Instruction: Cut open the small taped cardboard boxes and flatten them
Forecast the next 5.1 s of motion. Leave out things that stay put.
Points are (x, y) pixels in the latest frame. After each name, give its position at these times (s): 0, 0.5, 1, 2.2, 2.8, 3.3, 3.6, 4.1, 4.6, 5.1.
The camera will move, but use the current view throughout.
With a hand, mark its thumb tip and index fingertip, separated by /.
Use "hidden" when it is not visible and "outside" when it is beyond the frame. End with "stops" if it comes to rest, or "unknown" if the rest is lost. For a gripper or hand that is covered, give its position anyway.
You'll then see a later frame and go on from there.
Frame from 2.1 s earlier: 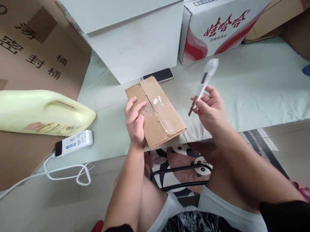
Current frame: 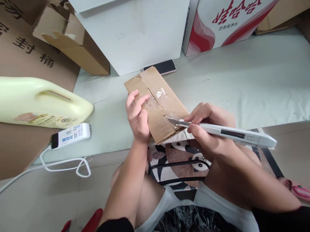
small taped cardboard box with white mark: (156, 104) (157, 105) (157, 105) (157, 106) (161, 100) (159, 98) (162, 96) (165, 94) stops
white utility knife: (225, 132) (225, 135) (225, 131) (230, 123) (231, 118) (234, 130) (235, 131) (235, 127) (233, 128) (231, 127)
left hand: (143, 111)/(150, 98) (143, 111)/(149, 97) (141, 110)/(149, 99) (140, 112)/(148, 98) (170, 126)/(156, 95) (169, 130)/(153, 97) (167, 123)/(159, 110) (169, 123)/(162, 115) (170, 124)/(164, 116) (171, 124)/(160, 115)
right hand: (187, 126)/(195, 129) (190, 128)/(196, 132) (188, 128)/(194, 129) (193, 128)/(199, 128) (196, 117)/(204, 118) (195, 126)/(205, 127) (197, 126)/(206, 125) (196, 122)/(206, 121) (195, 122)/(204, 122) (193, 122)/(203, 121)

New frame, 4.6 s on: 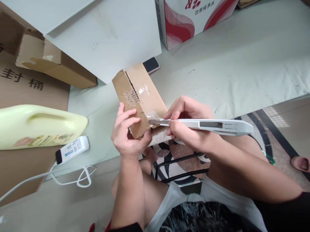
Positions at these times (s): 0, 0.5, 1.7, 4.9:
white utility knife: (203, 125) (204, 124) (251, 95) (178, 96)
left hand: (151, 127)/(142, 121) (151, 128)/(140, 120) (145, 130)/(135, 121) unknown
right hand: (168, 125)/(175, 123) (168, 124)/(176, 122) (208, 93)/(220, 88) (179, 99)/(173, 90)

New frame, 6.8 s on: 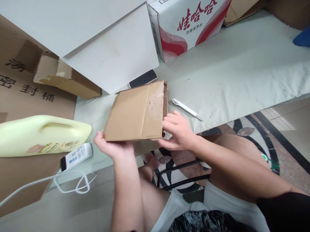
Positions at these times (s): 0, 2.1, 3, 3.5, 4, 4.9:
small taped cardboard box with white mark: (137, 113) outside outside stops
small taped cardboard box with black specks: (69, 77) (69, 77) (69, 77) (67, 81) (124, 125) (136, 125)
left hand: (99, 131)/(112, 123) (147, 117)/(146, 125) (101, 133)/(108, 142) (81, 135)/(89, 145) (65, 143)/(70, 135) (83, 133)/(85, 130)
right hand: (155, 136)/(162, 135) outside (112, 100)/(111, 100) (66, 92)/(64, 93) (146, 120)/(142, 131) (181, 122)/(183, 129)

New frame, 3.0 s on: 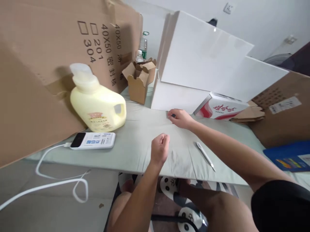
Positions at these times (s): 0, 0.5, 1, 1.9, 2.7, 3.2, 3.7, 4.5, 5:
white utility knife: (205, 155) (205, 155) (205, 155) (205, 155) (205, 155) (205, 155) hidden hidden (205, 145)
small taped cardboard box with black specks: (139, 82) (139, 84) (172, 138) (190, 144) (189, 145) (187, 129) (198, 139) (194, 140) (195, 140)
left hand: (168, 135)/(164, 145) (153, 128)/(151, 137) (142, 126)/(141, 122) (169, 130)/(163, 127) (183, 135)/(177, 128) unknown
right hand: (171, 117)/(168, 116) (142, 92)/(138, 90) (211, 147)/(206, 152) (229, 161)/(230, 166) (222, 159)/(217, 143) (217, 152)/(200, 142) (221, 154)/(213, 145) (219, 150)/(210, 139) (208, 151)/(209, 150)

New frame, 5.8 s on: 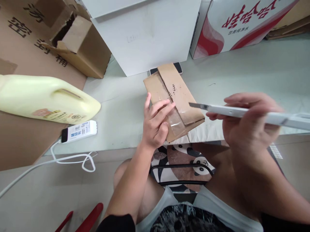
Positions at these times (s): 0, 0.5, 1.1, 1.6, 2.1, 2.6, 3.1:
white utility knife: (249, 113) (244, 127) (221, 120) (208, 123) (209, 125) (233, 138) (216, 136)
small taped cardboard box with black specks: (173, 102) (173, 101) (174, 97) (170, 97) (170, 95) stops
left hand: (165, 121)/(177, 105) (166, 119)/(179, 103) (195, 141)/(187, 104) (164, 129)/(156, 112) (174, 126)/(181, 119) (186, 143)/(182, 117) (188, 146)/(183, 121)
right hand: (261, 106)/(223, 104) (213, 114)/(208, 109) (198, 120)/(202, 100) (190, 124)/(191, 107) (188, 124)/(189, 110) (197, 122)/(197, 118) (183, 124)/(185, 122)

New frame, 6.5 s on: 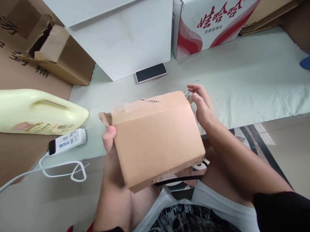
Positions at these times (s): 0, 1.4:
small taped cardboard box with black specks: (157, 139) (146, 112)
left hand: (108, 125)/(127, 117) (105, 118)/(119, 109)
right hand: (192, 95)/(185, 89) (156, 139)/(155, 134)

